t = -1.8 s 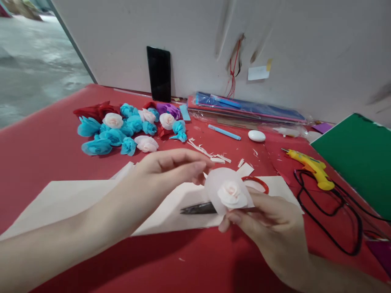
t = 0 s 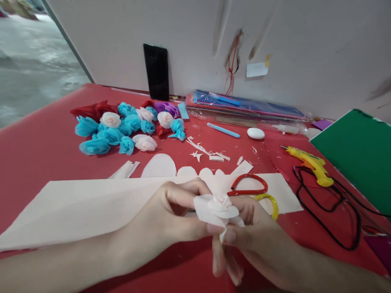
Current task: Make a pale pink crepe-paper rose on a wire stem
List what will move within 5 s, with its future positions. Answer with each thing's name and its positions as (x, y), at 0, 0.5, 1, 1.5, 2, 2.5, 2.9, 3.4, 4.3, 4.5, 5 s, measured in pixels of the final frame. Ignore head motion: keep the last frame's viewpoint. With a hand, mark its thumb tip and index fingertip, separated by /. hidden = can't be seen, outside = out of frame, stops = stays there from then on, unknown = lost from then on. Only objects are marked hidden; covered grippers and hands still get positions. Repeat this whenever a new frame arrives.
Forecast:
pale pink crepe-paper rose on a wire stem: (219, 208) (217, 199) (218, 207) (217, 208) (216, 205) (218, 199) (219, 201) (221, 206) (222, 196) (221, 194) (227, 204)
left hand: (231, 226)/(226, 231) (221, 209)/(224, 225) (228, 223)/(227, 235) (229, 225)/(224, 238) (223, 222)/(222, 234) (220, 209)/(225, 231) (218, 208)/(223, 222) (224, 218)/(221, 218) (195, 173)/(193, 178) (199, 176)/(199, 182) (221, 205)/(194, 217)
right hand: (217, 235)/(215, 244) (216, 210)/(212, 231) (210, 231)/(217, 241) (213, 225)/(216, 238) (209, 229)/(213, 233) (214, 217)/(217, 229) (211, 224)/(217, 229) (204, 235)/(208, 236) (217, 205)/(221, 220) (219, 203)/(222, 218) (216, 223)/(219, 241)

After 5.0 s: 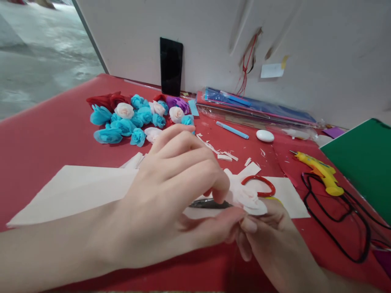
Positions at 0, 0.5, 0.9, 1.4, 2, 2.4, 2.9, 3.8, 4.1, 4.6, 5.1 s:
pale pink crepe-paper rose on a wire stem: (249, 202) (245, 200) (241, 199) (240, 198) (239, 194) (239, 194) (240, 199) (244, 199) (245, 201) (238, 203) (245, 206)
left hand: (244, 202)/(218, 211) (233, 197)/(219, 210) (224, 191)/(213, 217) (214, 189)/(209, 202) (225, 189)/(224, 189) (215, 191)/(219, 202) (241, 192)/(213, 202) (220, 192)/(221, 208) (203, 193)/(218, 210) (223, 189)/(216, 193) (231, 190)/(211, 183)
right hand: (235, 220)/(238, 238) (230, 217)/(233, 231) (230, 220)/(234, 232) (231, 208)/(230, 231) (234, 201)/(233, 218) (239, 203)/(243, 210) (235, 208)/(234, 224) (239, 209)/(239, 226) (237, 212)/(237, 223) (234, 220)/(227, 233) (236, 223)/(230, 234)

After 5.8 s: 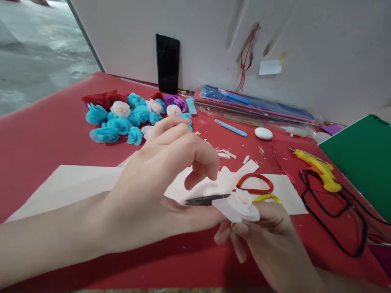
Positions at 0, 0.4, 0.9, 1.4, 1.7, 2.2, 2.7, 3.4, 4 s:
pale pink crepe-paper rose on a wire stem: (240, 206) (237, 205) (235, 211) (253, 215) (250, 214) (238, 223) (223, 224) (215, 220) (216, 226)
left hand: (214, 185)/(207, 183) (235, 203)/(209, 194) (224, 199)/(201, 217) (217, 181)/(230, 198) (227, 183)/(267, 222) (216, 178)/(229, 192) (226, 190)/(232, 241) (194, 219)/(217, 226) (200, 214)/(216, 230)
right hand: (228, 222)/(225, 236) (221, 221)/(220, 235) (216, 223)/(220, 245) (252, 207)/(240, 226) (245, 203)/(234, 220) (240, 216)/(235, 238) (234, 228)/(219, 253) (231, 231)/(244, 261) (225, 235)/(257, 250)

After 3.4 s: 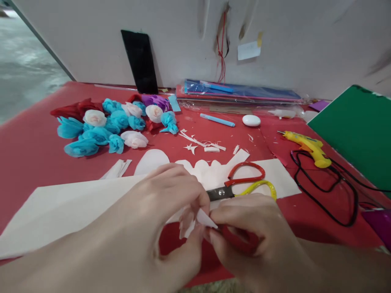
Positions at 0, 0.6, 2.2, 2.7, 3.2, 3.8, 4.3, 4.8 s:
pale pink crepe-paper rose on a wire stem: (197, 220) (198, 226) (201, 196) (205, 193) (214, 187) (209, 203) (208, 204) (206, 225)
left hand: (175, 223)/(197, 226) (179, 216)/(196, 231) unknown
right hand: (215, 228)/(227, 258) (211, 232)/(240, 244) (199, 221)/(220, 246) (201, 220)/(227, 244) (212, 201)/(225, 234) (206, 214)/(224, 252) (203, 216)/(214, 244) (203, 231)/(207, 247)

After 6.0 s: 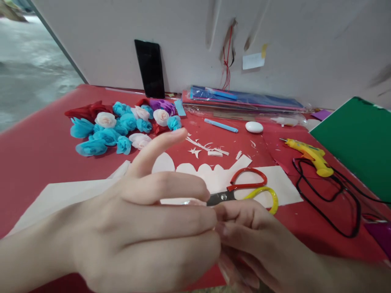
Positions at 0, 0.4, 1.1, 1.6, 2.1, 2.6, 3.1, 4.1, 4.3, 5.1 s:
pale pink crepe-paper rose on a wire stem: (197, 203) (199, 201) (218, 202) (231, 202) (226, 213) (226, 207) (231, 197) (223, 202) (226, 199) (216, 207)
left hand: (184, 222)/(196, 247) (178, 202)/(198, 228) (192, 200)/(214, 223) (207, 188)/(213, 170) (214, 221)/(216, 226) (202, 211)/(213, 216) (220, 209)/(214, 217) (209, 197)/(207, 214) (211, 195)/(210, 215) (180, 208)/(206, 225)
right hand: (206, 224)/(212, 255) (209, 212)/(210, 243) (203, 225)/(211, 252) (229, 208)/(222, 227) (227, 208)/(214, 212) (225, 217)/(214, 211) (233, 199)/(229, 222) (221, 210)/(210, 234) (225, 206)/(215, 229) (210, 222)/(203, 265)

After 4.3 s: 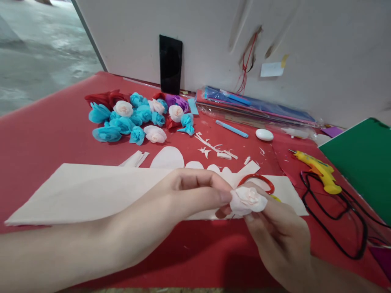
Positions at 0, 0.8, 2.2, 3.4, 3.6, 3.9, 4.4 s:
pale pink crepe-paper rose on a wire stem: (247, 200) (239, 207) (246, 219) (243, 221) (242, 220) (243, 222) (243, 217)
left hand: (234, 194)/(235, 214) (201, 203)/(229, 222) (225, 190)/(225, 210) (232, 233)/(241, 225) (227, 191)/(223, 223) (229, 196)/(225, 218) (230, 189)/(229, 220)
right hand: (243, 207)/(232, 229) (237, 220)/(224, 261) (229, 235)/(234, 235) (224, 235)/(221, 233) (222, 239)/(224, 231) (223, 237)/(222, 232) (226, 231)/(231, 231)

